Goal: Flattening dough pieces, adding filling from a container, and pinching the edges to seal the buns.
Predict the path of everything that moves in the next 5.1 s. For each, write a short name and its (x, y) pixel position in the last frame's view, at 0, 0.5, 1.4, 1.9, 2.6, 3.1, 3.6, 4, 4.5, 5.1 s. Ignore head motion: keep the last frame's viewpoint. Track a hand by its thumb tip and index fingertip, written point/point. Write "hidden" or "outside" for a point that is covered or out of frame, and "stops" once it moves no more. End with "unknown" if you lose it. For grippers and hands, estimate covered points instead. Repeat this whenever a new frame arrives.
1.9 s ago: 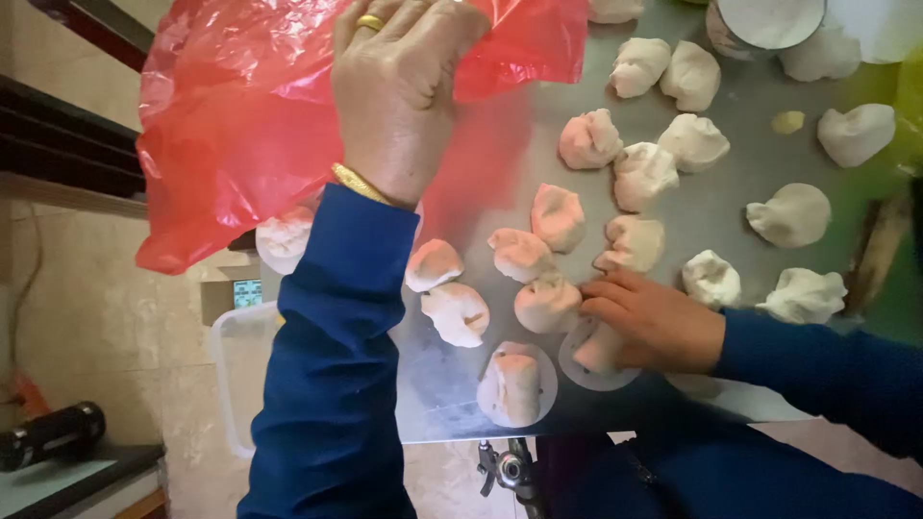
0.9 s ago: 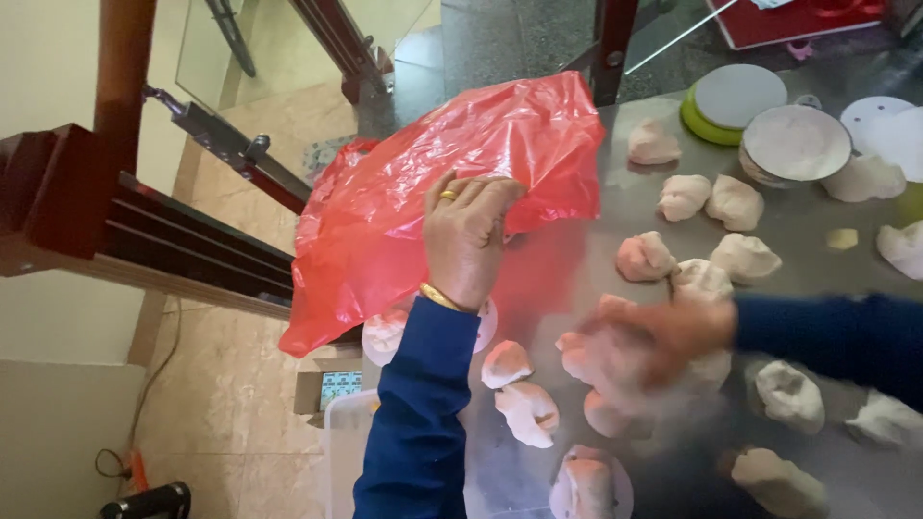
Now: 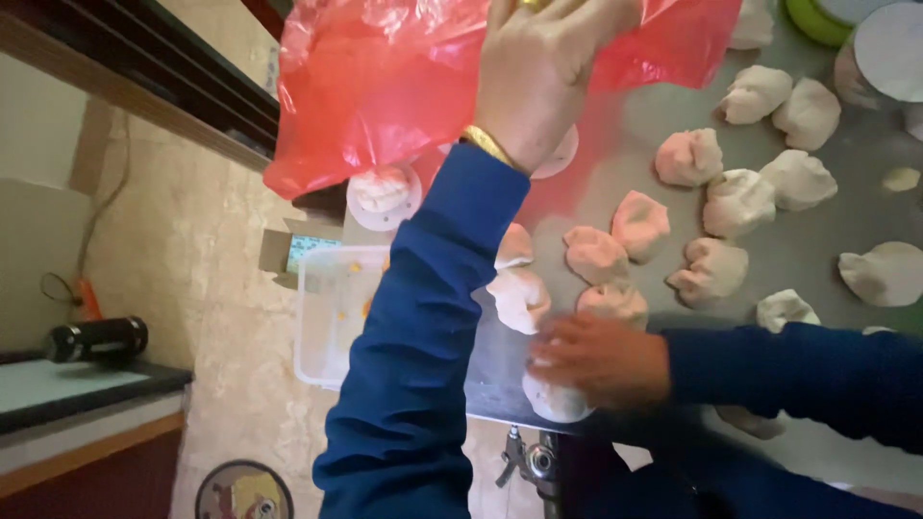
red plastic bag: (433, 65) outside outside (508, 91) (502, 100) (506, 107) (513, 119) (510, 111) stops
shaped bun on paper liner: (557, 392) (579, 288) (610, 140) hidden hidden hidden hidden hidden hidden hidden
left hand: (568, 65)/(628, 28) (596, 56)/(633, 35) (597, 53)/(621, 56) (604, 192)/(617, 193) (413, 222)/(347, 171) (414, 213)/(365, 191) (425, 160)/(371, 122) (371, 162)/(353, 116) (542, 322)/(536, 299) (533, 266)/(489, 277)
right hand: (571, 388)/(532, 372) (536, 381)/(557, 379) (590, 105)/(596, 92) (734, 105)/(742, 68) (589, 196)/(565, 111) (587, 170)/(577, 102) (572, 68)/(589, 15) (757, 57)/outside (864, 353)/(862, 335) (869, 373)/(849, 352)

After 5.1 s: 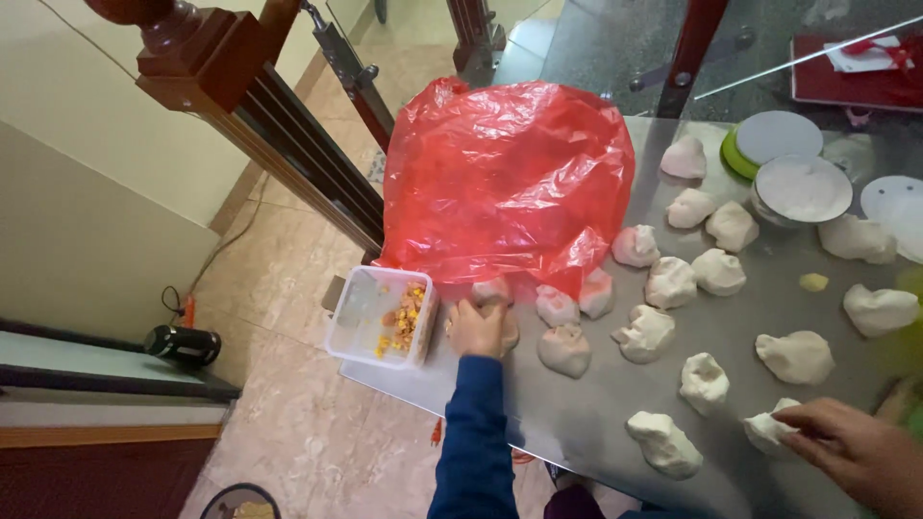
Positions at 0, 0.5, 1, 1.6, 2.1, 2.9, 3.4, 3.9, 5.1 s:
small dough piece: (490, 291) (500, 294) (502, 303) (591, 387) stops
dough piece: (505, 332) (505, 332) (505, 332) (505, 332) (486, 328) (486, 342) (550, 398) stops
clear plastic container of filling: (382, 317) (382, 317) (382, 317) (382, 317) (382, 317) (382, 317) (383, 324) (374, 325) (429, 356)
left hand: (505, 300)/(474, 308) (513, 302)/(488, 298) (505, 309)/(496, 299) (594, 397)/(585, 369) (532, 351)/(492, 310) (500, 357)/(477, 323) (397, 380)/(400, 375) (382, 346)/(386, 365) (434, 452)/(434, 441)
right hand: (786, 439)/(772, 420) (773, 458)/(758, 434) (754, 467)/(752, 449) (737, 475)/(733, 452) (729, 479)/(725, 454) (727, 469)/(723, 443) (698, 463)/(698, 446) (721, 463)/(726, 463) (908, 336)/(901, 313)

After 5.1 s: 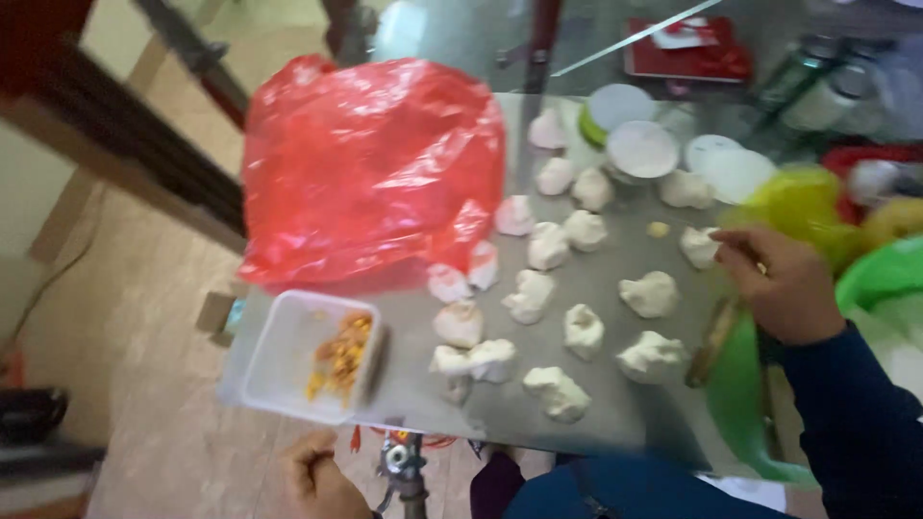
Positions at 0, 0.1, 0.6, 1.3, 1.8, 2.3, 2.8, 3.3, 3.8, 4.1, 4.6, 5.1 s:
dough piece: (583, 330) (583, 330) (576, 311) (397, 278) (397, 307) stops
dough piece: (652, 356) (652, 356) (652, 356) (652, 356) (652, 356) (659, 354) (648, 344) (530, 336) stops
large dough piece: (649, 294) (649, 294) (649, 294) (649, 294) (649, 294) (639, 290) (644, 281) (694, 278) (647, 326) (652, 332) (656, 347) (642, 358)
left hand: (330, 455)/(327, 442) (386, 429)/(395, 436) (589, 353)/(591, 307) (437, 291)/(432, 261) (523, 303)/(520, 281) (654, 368)/(638, 332) (639, 357)/(635, 338) (636, 305)/(601, 275) (664, 316)/(654, 297) (649, 317)/(648, 295) (660, 344)/(652, 317) (643, 368)/(630, 327)
right hand: (721, 254)/(715, 237) (761, 262)/(757, 247) (677, 351)/(675, 329) (672, 359)/(663, 339) (690, 329)/(695, 306) (617, 307)/(651, 276) (633, 281)/(646, 266) (704, 294)/(691, 238) (671, 324)/(653, 284) (692, 322)/(659, 285) (714, 354)/(668, 298) (704, 353)/(655, 316)

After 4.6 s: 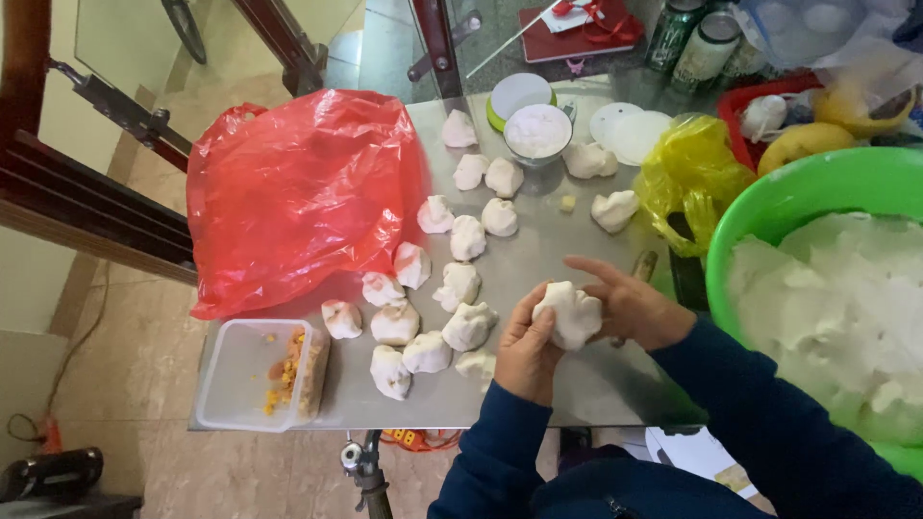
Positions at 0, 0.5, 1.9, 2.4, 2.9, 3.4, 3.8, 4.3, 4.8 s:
wooden rolling pin: (636, 285) (636, 285) (624, 297) (590, 293) (554, 300) (565, 287) (571, 283) (560, 292) (563, 297)
left hand: (550, 310)/(547, 287) (547, 335)/(535, 299) (553, 331)/(548, 312) (527, 284)/(523, 254) (549, 304)/(541, 282) (560, 282)/(543, 265) (567, 270)/(548, 260) (527, 287)/(523, 271) (568, 363)/(557, 320)
right hand: (597, 310)/(564, 266) (581, 310)/(552, 285) (609, 313)/(649, 288) (610, 319)/(614, 303) (567, 326)/(574, 313) (581, 308)/(592, 310) (590, 298)/(599, 303) (576, 312)/(582, 317) (584, 305)/(586, 313)

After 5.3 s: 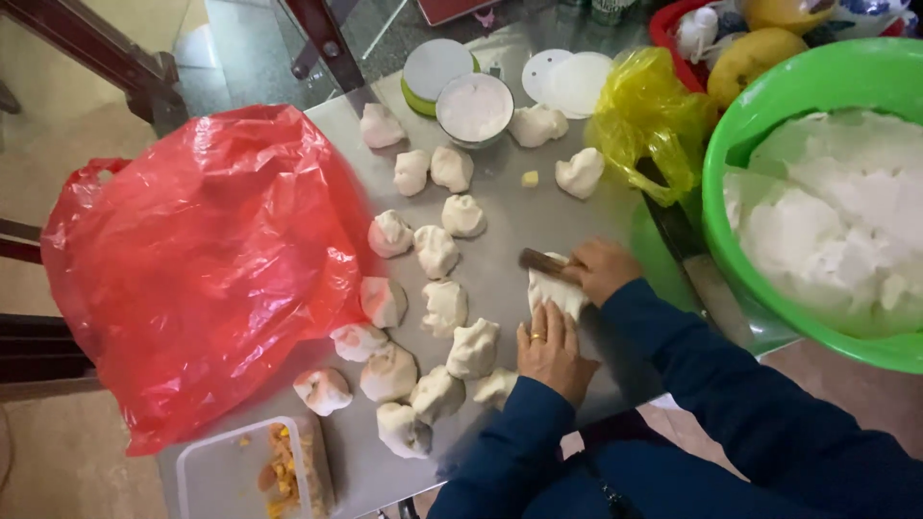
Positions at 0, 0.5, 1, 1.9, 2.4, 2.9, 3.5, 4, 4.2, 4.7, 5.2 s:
large dough piece: (555, 290) (562, 286) (562, 286) (564, 278) (568, 285) (566, 312) stops
wooden rolling pin: (560, 268) (563, 269) (569, 265) (568, 260) (577, 255) (552, 279) (549, 300) (543, 308) (541, 307) (554, 309) (569, 282)
left hand: (592, 358)/(569, 315) (550, 268)/(536, 254) (554, 245)/(530, 237) (593, 309)/(575, 280) (594, 328)/(574, 285) (524, 301)/(518, 273) (532, 313)/(538, 279) (522, 325)/(536, 295) (521, 326)/(537, 298) (526, 317)/(539, 294) (575, 383)/(550, 326)
right hand: (562, 270)/(579, 269) (580, 285)/(590, 272) (581, 270)/(591, 272) (581, 269)/(589, 264) (592, 258)/(596, 250) (568, 299)/(566, 280) (573, 342)/(559, 318) (554, 365)/(547, 331) (547, 371)/(544, 333) (570, 333)/(567, 308) (598, 289)/(600, 280)

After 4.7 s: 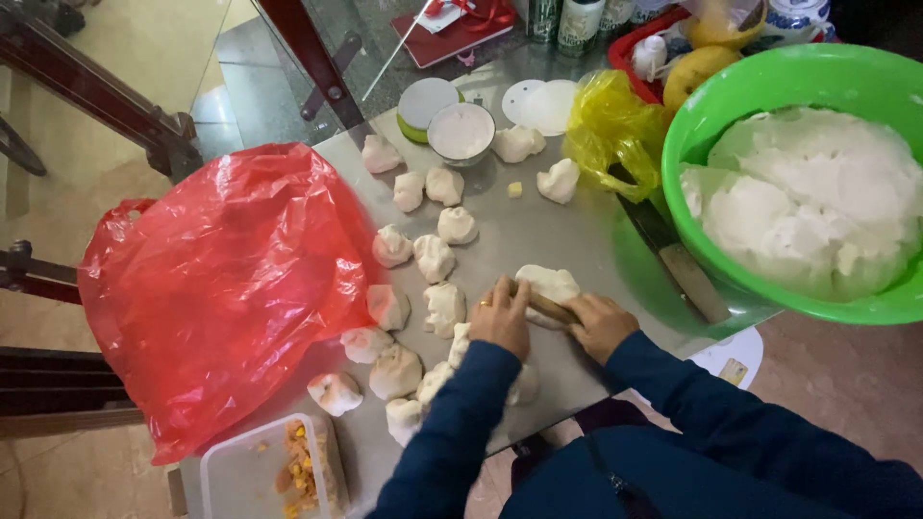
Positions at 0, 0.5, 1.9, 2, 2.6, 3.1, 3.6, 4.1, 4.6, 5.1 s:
wooden rolling pin: (548, 306) (560, 281) (473, 215) (480, 206) (536, 235) (558, 222) (560, 214) (541, 229) (548, 219) (553, 224)
left hand: (522, 313)/(532, 290) (574, 375)/(546, 322) (509, 232)/(500, 230) (512, 222)/(503, 222) (555, 263)/(552, 264) (570, 255)/(575, 262) (564, 264)/(552, 269) (546, 259)/(560, 270) (576, 266)/(553, 265) (527, 262)/(519, 228)
right hand: (565, 328)/(561, 305) (587, 284)/(588, 277) (482, 126)/(482, 123) (504, 141)/(502, 133) (567, 227)/(563, 218) (550, 212)/(548, 197) (540, 232)/(539, 215) (536, 244)/(526, 226) (542, 246)/(544, 222) (571, 228)/(570, 221)

